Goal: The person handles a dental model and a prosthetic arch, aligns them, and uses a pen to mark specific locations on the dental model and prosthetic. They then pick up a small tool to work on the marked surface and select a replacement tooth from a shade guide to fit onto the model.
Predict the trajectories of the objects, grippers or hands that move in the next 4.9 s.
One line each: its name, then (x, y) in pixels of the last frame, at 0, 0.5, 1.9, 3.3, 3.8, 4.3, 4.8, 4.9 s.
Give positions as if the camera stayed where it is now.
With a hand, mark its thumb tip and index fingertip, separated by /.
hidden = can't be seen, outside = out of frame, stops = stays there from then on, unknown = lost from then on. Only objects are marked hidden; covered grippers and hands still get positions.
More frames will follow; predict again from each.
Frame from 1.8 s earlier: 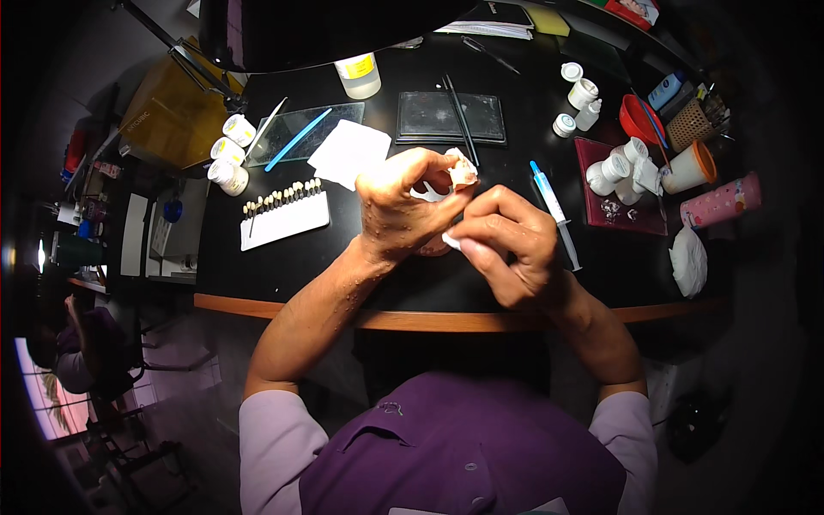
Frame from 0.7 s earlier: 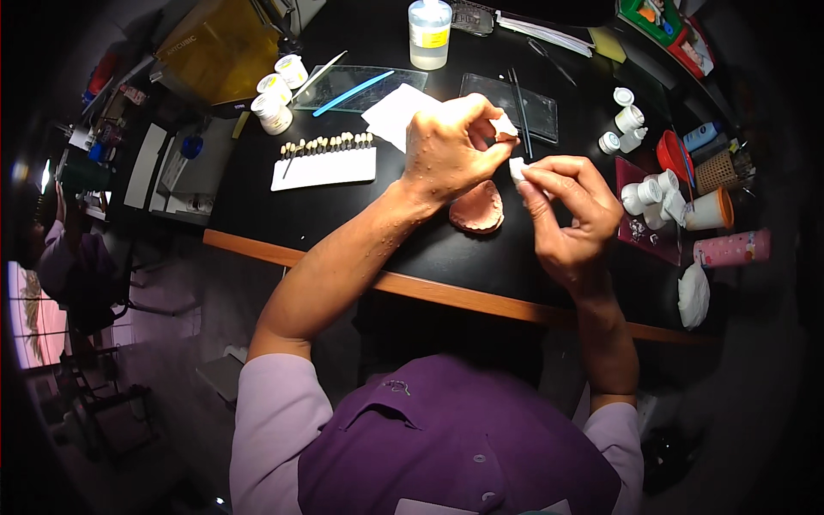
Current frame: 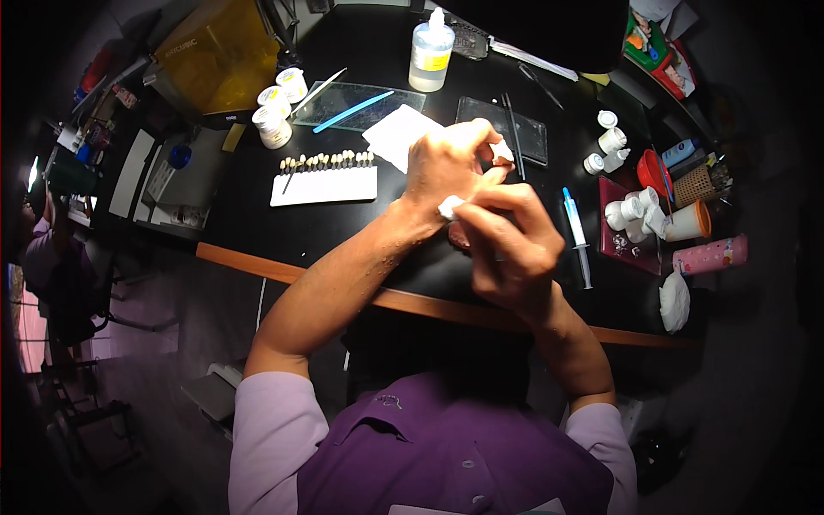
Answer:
pale partial dental model: (501, 153) (509, 161) (510, 137) (512, 156) (516, 161) (509, 160) stops
crumpled white tissue: (451, 207) (521, 156) (534, 238) stops
black pen: (541, 85) (541, 85) hidden (578, 223) (562, 247) (567, 238) stops
left hand: (505, 161)/(493, 149) (505, 168)/(514, 143) (517, 151)/(509, 122) (510, 173)/(506, 146) (511, 178)/(503, 147) (505, 177)/(499, 152) stops
right hand: (474, 220)/(462, 201) (524, 184)/(518, 157) (549, 49)/(552, 57) (533, 201)/(552, 180) (524, 208)/(547, 201) (523, 200)/(543, 195) (514, 205)/(538, 192) (515, 206)/(538, 193)

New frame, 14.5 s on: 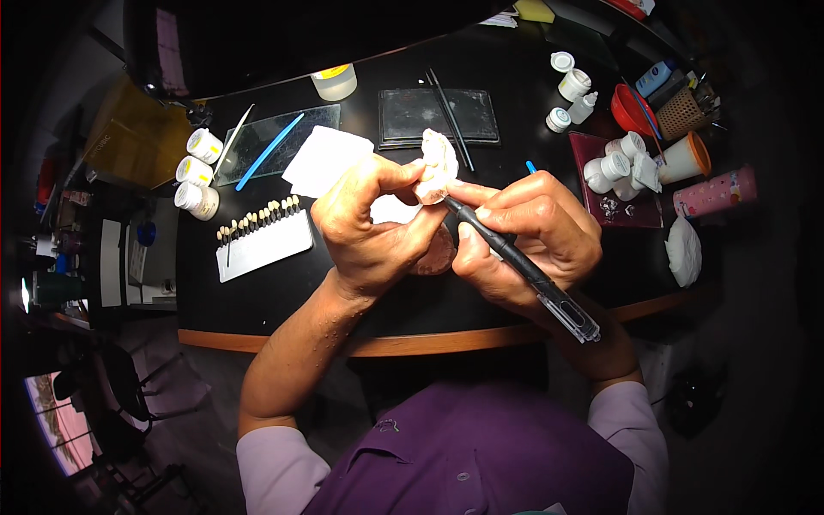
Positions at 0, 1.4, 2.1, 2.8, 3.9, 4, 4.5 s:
pale partial dental model: (436, 166) (438, 165) (437, 166) (439, 165) (426, 148) (425, 147) (415, 139)
black pen: (521, 267) (515, 266) (517, 266) (516, 265) (569, 186) (575, 184) hidden
left hand: (439, 189)/(420, 164) (433, 188)/(421, 164) (432, 189)/(420, 164) (432, 187)/(420, 163) (446, 166)/(418, 134) (445, 164)/(417, 133) (430, 146)/(409, 126)
right hand: (462, 228)/(485, 214) (451, 240)/(475, 217) (449, 234)/(475, 215) (450, 232)/(476, 216) (516, 155)/(523, 165) (520, 150)/(526, 165) (540, 116)/(543, 168)

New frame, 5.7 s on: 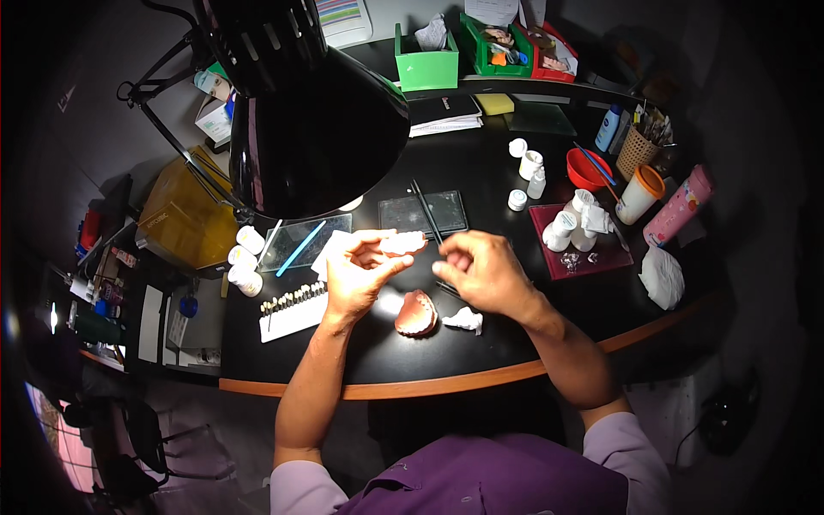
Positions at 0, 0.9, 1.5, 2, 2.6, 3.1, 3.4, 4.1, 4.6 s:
pale partial dental model: (403, 242) (425, 254) (419, 258) (420, 262) (424, 261) (422, 259) (423, 258) (434, 255) (431, 262)
left hand: (408, 258)/(396, 228) (427, 272)/(420, 239) (420, 270)/(416, 241) (417, 282)/(411, 250) (424, 279)/(418, 246) (421, 277)/(412, 247) (422, 277)/(413, 247) (420, 276)/(419, 254) (422, 278)/(409, 238)
right hand: (439, 264)/(445, 247) (443, 243)/(437, 237) (434, 247)/(429, 237) (440, 249)/(435, 240) (440, 250)/(436, 236) (446, 253)/(434, 234) (446, 252)/(435, 230) (439, 257)/(438, 236) (445, 264)/(438, 249)

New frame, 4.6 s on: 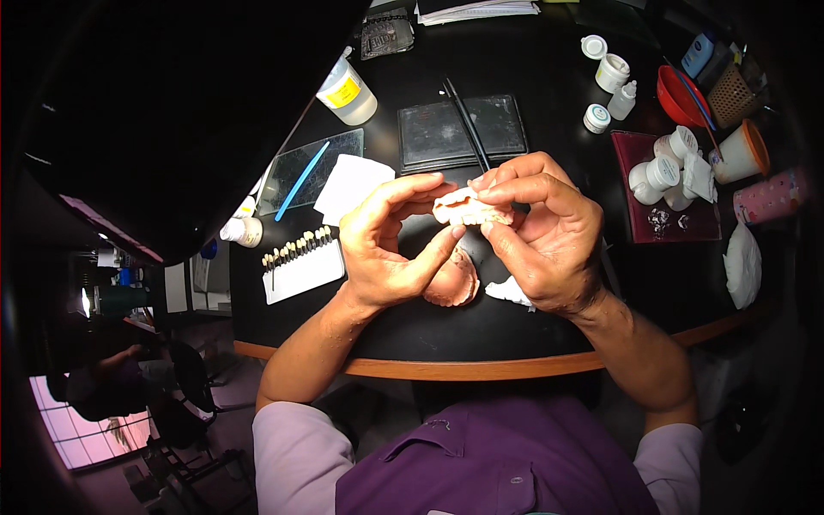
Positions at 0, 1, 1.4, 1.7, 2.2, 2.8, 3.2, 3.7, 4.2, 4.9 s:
pale partial dental model: (471, 209) (470, 206) (494, 175) (530, 95) hidden hidden hidden hidden hidden hidden
left hand: (458, 226)/(438, 169) (459, 215)/(447, 170) (396, 159)/(397, 159) (402, 171)/(397, 169) (435, 192)/(429, 194) (456, 201)/(443, 205) (421, 188)/(406, 194) (355, 137)/(361, 144) (372, 163)/(380, 166) (440, 211)/(442, 208)
right hand: (493, 213)/(483, 195) (479, 215)/(469, 192) (516, 174)/(501, 151) (543, 103)/(537, 74) unknown

